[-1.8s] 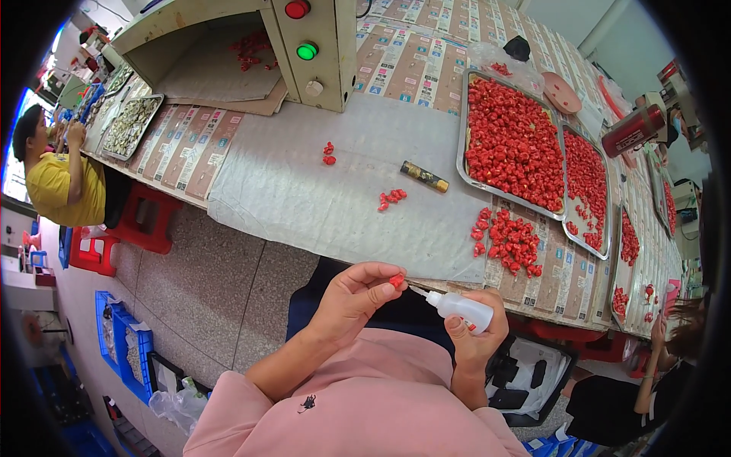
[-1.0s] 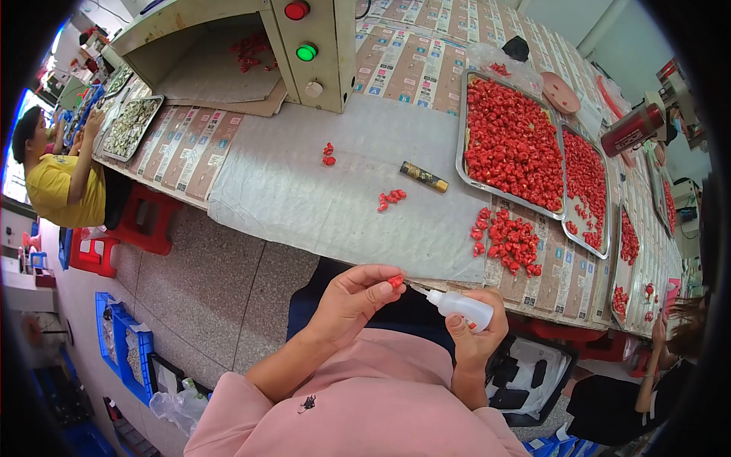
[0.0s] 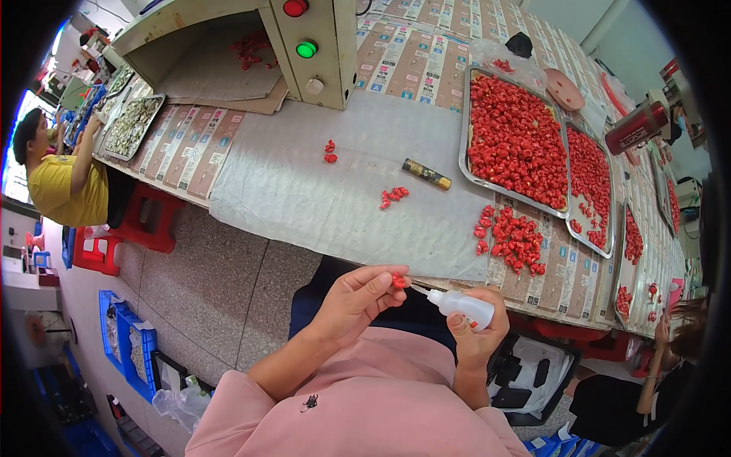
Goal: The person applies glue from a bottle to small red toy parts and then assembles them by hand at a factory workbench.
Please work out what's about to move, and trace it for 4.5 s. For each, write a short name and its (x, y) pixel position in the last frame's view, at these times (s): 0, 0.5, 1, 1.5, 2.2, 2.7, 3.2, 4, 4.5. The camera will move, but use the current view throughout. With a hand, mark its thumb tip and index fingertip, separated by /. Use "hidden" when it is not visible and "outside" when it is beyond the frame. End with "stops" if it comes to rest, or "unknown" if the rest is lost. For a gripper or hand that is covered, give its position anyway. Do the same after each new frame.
white glue bottle: (464, 307) (463, 309) (464, 309) (464, 311) (451, 234) (443, 217) stops
round red toy part: (400, 281) (400, 281) (401, 282) (402, 283) (392, 278) (370, 270) (345, 266) (359, 271) (374, 277)
small red toy piece: hidden hidden hidden hidden hidden hidden hidden (365, 272) (381, 274)
left hand: (385, 275)/(403, 269) (387, 276)/(404, 269) (389, 278)/(405, 269) (390, 280)/(404, 269) (381, 281)/(391, 266) (359, 274)/(370, 258) (334, 272)/(343, 254) (349, 279)/(356, 261) (366, 285)/(370, 269)
right hand: (449, 316)/(469, 296) (445, 319)/(468, 296) (447, 318)/(468, 297) (447, 319)/(469, 298) (443, 242)/(460, 227) (452, 245)/(478, 228) (389, 209)/(390, 198) (373, 280)/(372, 268) (386, 283)/(389, 273)

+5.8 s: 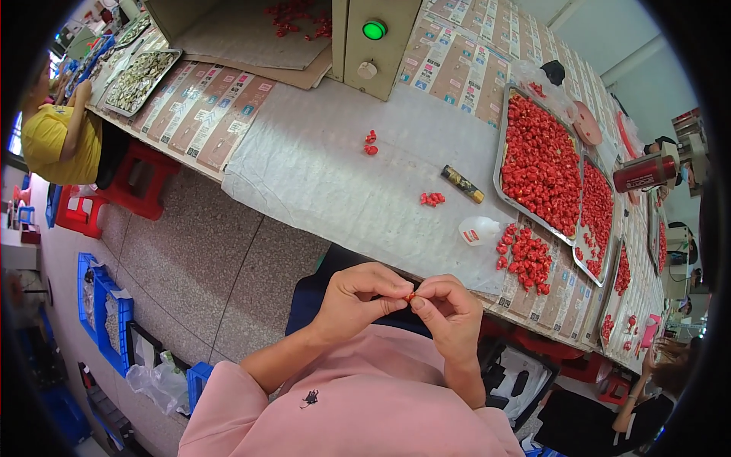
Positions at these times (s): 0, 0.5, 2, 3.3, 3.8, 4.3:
round red toy part: (409, 297) (413, 297) (414, 301) (416, 305) (425, 323) (425, 338)
small red toy piece: (412, 296) (415, 296) (418, 300) (419, 305) (429, 323) (427, 338)
left hand: (403, 305)/(407, 294) (405, 305)/(409, 295) (408, 308)/(412, 299) (410, 312)/(417, 303) (419, 329)/(426, 321) (418, 345)/(425, 342)
right hand: (415, 302)/(420, 294) (418, 303)/(422, 295) (422, 306)/(427, 300) (422, 312)/(427, 307) (432, 328)/(434, 323) (430, 343)/(433, 340)

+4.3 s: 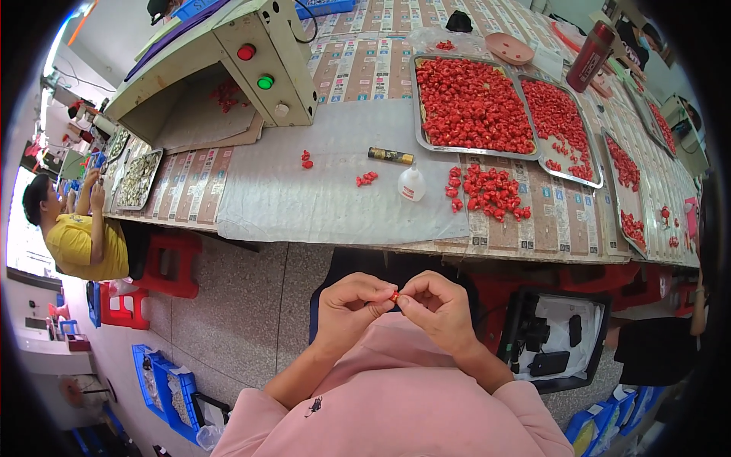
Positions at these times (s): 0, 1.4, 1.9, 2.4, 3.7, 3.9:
round red toy part: (394, 296) (387, 273) stops
small red toy piece: (396, 295) (389, 271) stops
left hand: (392, 305)/(390, 297) (384, 282)/(383, 269) (382, 275)/(380, 264) stops
right hand: (402, 300)/(404, 296) (394, 279)/(399, 275) (391, 270)/(395, 270) stops

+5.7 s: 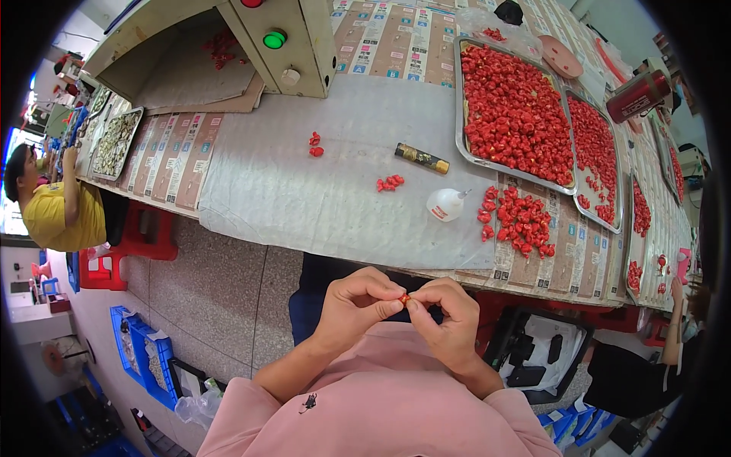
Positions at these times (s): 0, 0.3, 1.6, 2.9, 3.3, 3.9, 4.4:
round red toy part: (404, 298) (406, 297) (433, 288) (449, 285) (449, 287) (448, 287) (445, 293)
small red toy piece: (408, 297) (409, 297) (440, 292) (455, 288) (456, 289) (451, 289) (448, 292)
left hand: (399, 306)/(399, 296) (399, 306)/(402, 296) (425, 295)/(432, 281) (439, 288)/(445, 276) (440, 287)/(446, 277) (441, 295)/(445, 284) (438, 299)/(442, 290)

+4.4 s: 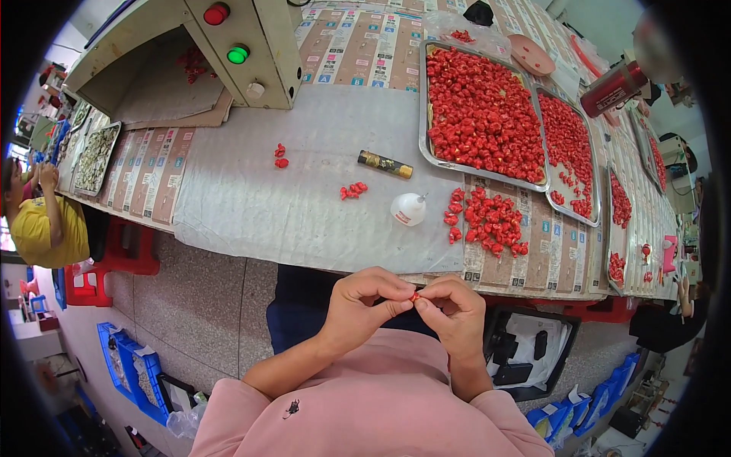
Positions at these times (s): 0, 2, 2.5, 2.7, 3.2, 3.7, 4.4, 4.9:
round red toy part: (413, 297) (413, 299) (413, 297) (413, 297) (415, 296) (462, 253) (470, 250) (470, 250)
small red toy piece: (417, 296) (415, 298) (415, 296) (415, 296) (418, 295) (466, 255) hidden hidden

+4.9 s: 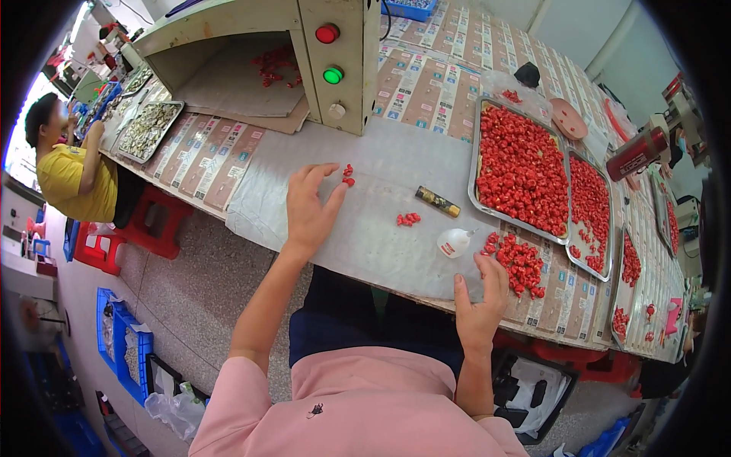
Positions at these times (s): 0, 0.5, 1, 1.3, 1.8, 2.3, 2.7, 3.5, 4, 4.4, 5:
white glue bottle: (453, 242) (454, 243) (449, 256) (424, 259) (365, 266) (321, 298) (290, 308) (272, 304) stops
black and gold lighter: (437, 201) (437, 201) (437, 201) (437, 201) (437, 201) (430, 197) (428, 202) (287, 273) (292, 271) stops
round red toy part: (348, 171) (345, 179) (339, 186) stops
round red toy part: (348, 182) (340, 187) (352, 196) (359, 202) (373, 213) stops
left hand: (340, 188)/(335, 169) (352, 185)/(352, 177) (369, 214)/(374, 201) (376, 217)/(381, 209) (341, 269)/(354, 238) (317, 302)/(325, 277) (289, 309)/(294, 292) (273, 303)/(274, 294) (278, 302)/(279, 294) stops
right hand: (463, 280)/(478, 261) (445, 256)/(473, 230) (439, 266)/(455, 244) (407, 275)/(421, 249) (360, 285)/(372, 256) (437, 215)/(438, 200) (429, 220)/(427, 208) (285, 263)/(291, 284) (292, 261)/(293, 271) stops

